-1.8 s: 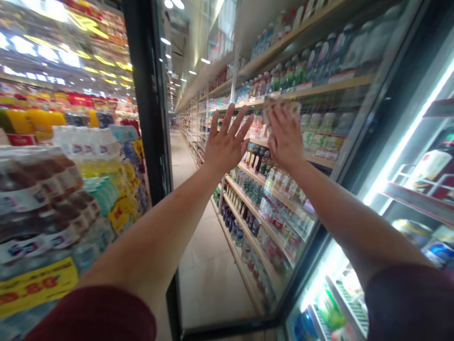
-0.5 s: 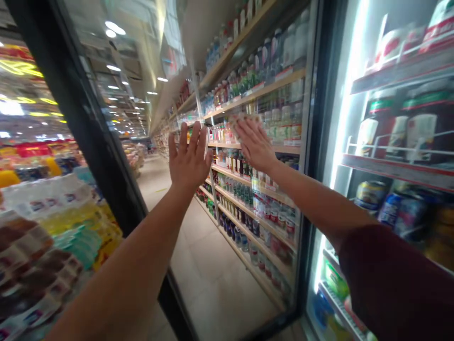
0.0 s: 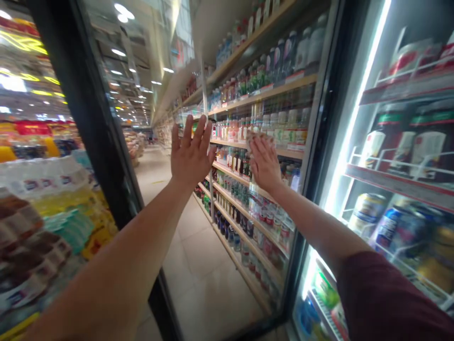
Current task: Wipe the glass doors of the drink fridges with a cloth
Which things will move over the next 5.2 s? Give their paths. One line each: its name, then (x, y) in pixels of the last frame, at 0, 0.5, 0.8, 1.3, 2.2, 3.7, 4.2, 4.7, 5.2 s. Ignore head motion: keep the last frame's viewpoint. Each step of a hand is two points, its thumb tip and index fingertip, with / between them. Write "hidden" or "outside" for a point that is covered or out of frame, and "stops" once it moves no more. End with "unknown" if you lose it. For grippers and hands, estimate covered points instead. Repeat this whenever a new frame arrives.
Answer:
small beige cloth: (260, 141) (260, 140) (253, 198) (239, 206) (241, 197) (236, 198) (239, 203) (241, 215) (242, 213)
left hand: (215, 149)/(214, 122) (213, 150)/(212, 125) (212, 199)/(209, 180) (213, 205)/(209, 187) stops
right hand: (251, 164)/(248, 147) (250, 165)/(250, 145) (245, 207)/(240, 191) (235, 214)/(229, 199) (235, 206)/(235, 188) (229, 206)/(232, 188) (229, 210)/(232, 192) (230, 225)/(234, 207) (232, 221)/(235, 203)

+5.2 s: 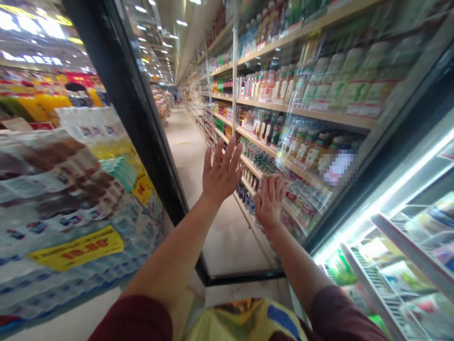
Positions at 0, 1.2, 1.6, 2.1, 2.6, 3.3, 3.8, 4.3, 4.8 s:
small beige cloth: (273, 184) (313, 155) (297, 184) (308, 168) (302, 152) (270, 184) (280, 183) (279, 187) (278, 183)
right hand: (260, 190)/(266, 172) (290, 176)/(303, 155) (283, 196)/(292, 179) (286, 187)/(301, 168) (280, 177)/(293, 156) (264, 193)/(265, 176) (273, 191)/(280, 174) (270, 195)/(276, 178) (268, 194)/(273, 177)

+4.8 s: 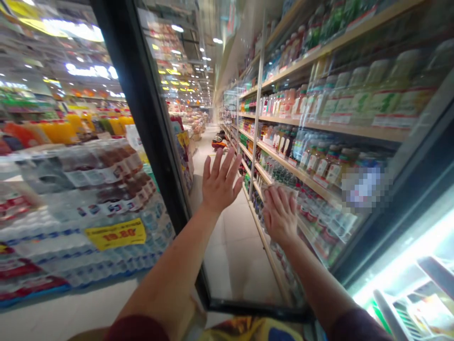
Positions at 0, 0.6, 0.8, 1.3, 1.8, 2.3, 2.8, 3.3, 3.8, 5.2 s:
small beige cloth: (281, 194) (316, 182) (306, 184) (287, 193) (270, 190) (262, 196) (269, 195) (276, 188) (268, 178) (277, 174)
right hand: (270, 204)/(274, 187) (289, 198)/(302, 178) (284, 199)/(297, 180) (275, 205)/(283, 186) (261, 200)/(265, 180) (256, 207)/(254, 189) (261, 206)/(263, 186) (265, 200)/(270, 178) (262, 193)/(260, 171) (262, 183)/(271, 162)

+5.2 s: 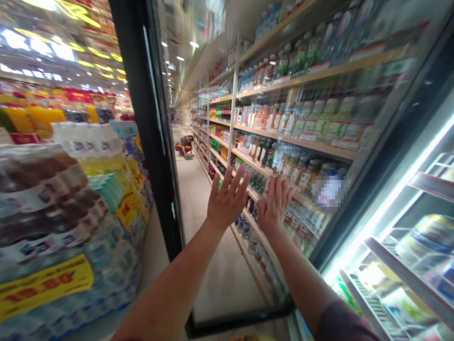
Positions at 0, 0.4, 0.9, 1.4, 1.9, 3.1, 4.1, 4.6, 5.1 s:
small beige cloth: (279, 188) (289, 170) (288, 176) (298, 171) (307, 180) (301, 176) (282, 191) (347, 180) (288, 124)
right hand: (264, 197)/(274, 178) (271, 185)/(284, 166) (269, 189)/(282, 171) (281, 185)/(294, 167) (289, 193)/(304, 177) (282, 189)/(294, 172) (269, 206)/(269, 188) (332, 183)/(350, 172) (281, 150)/(273, 128)

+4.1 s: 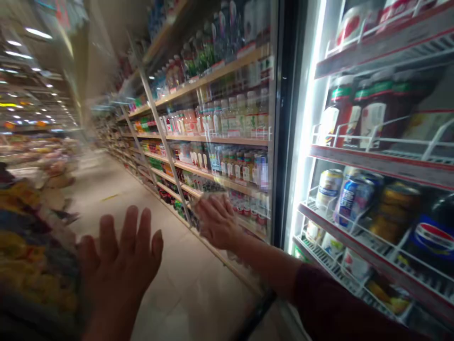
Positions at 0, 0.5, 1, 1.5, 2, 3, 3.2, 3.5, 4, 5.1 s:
small beige cloth: (211, 205) (266, 170) (169, 139) (257, 130) (254, 203) (224, 210) (231, 207) (240, 219) (221, 227) (246, 214)
left hand: (163, 234)/(148, 216) (163, 232)/(148, 213) (162, 229)/(149, 210) (162, 229)/(149, 211) (162, 234)/(150, 215) (162, 226)/(150, 206) (159, 245)/(144, 230) (165, 275)/(157, 264) (166, 266)/(158, 252) (157, 263)/(150, 252)
right hand: (203, 227)/(195, 209) (256, 177)/(266, 162) (169, 172)/(155, 147) (246, 144)/(254, 126) (245, 213)/(255, 198) (215, 229)/(217, 210) (222, 220)/(226, 201) (231, 227)/(236, 210) (214, 243)/(210, 228) (235, 224)/(239, 208)

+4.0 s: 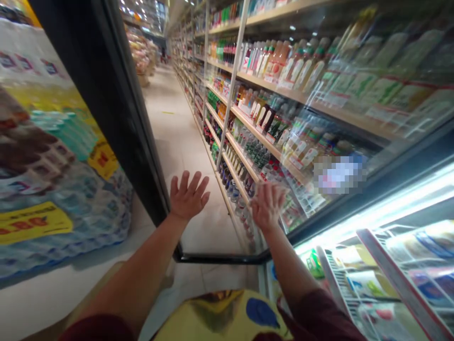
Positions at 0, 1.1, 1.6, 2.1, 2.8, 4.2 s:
small beige cloth: (270, 193) (301, 197) (320, 205) (327, 201) (323, 177) (264, 173)
left hand: (208, 193)/(208, 179) (201, 186)/(204, 176) unknown
right hand: (255, 202)/(260, 187) (280, 198)/(298, 188) (301, 208)/(321, 203) (305, 206)/(329, 200) (296, 189)/(323, 174) (241, 187)/(249, 167)

